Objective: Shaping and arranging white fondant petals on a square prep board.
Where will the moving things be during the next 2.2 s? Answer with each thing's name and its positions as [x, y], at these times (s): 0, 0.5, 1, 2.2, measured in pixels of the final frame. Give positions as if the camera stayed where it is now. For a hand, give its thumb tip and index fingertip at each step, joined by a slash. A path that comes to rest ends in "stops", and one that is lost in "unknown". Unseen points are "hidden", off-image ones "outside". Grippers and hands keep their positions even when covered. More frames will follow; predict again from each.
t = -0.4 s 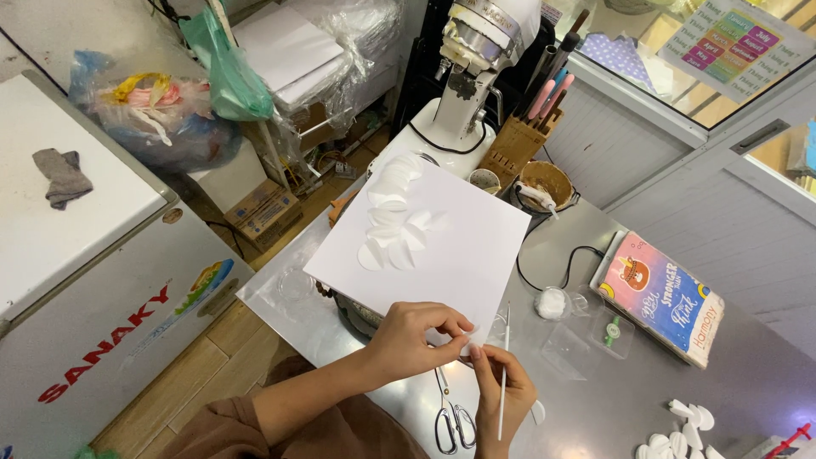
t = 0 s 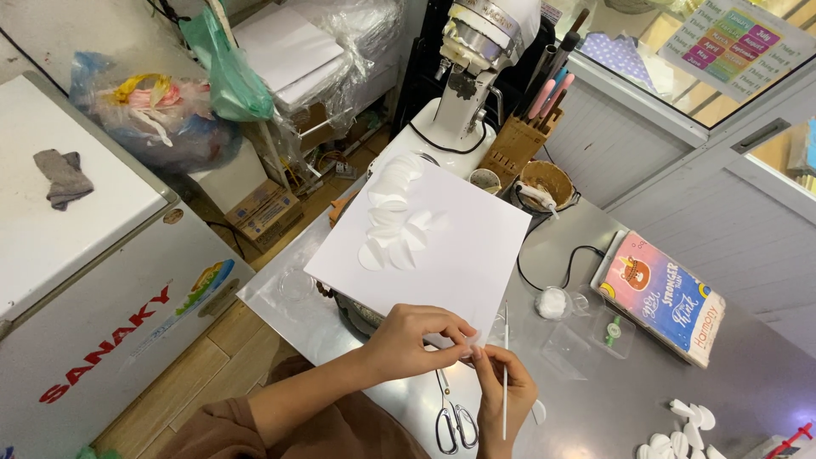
white fondant petal: [472, 347] [457, 349] [480, 364] [457, 340]
thin white-handled brush: [505, 375] [497, 379] [518, 377] [504, 357]
left hand: [464, 345]/[455, 342] [460, 341]/[464, 320] [472, 366]/[470, 336] [448, 333]/[447, 311]
right hand: [476, 352]/[477, 349] [474, 357]/[475, 351] [486, 361]/[488, 362] [482, 349]/[486, 330]

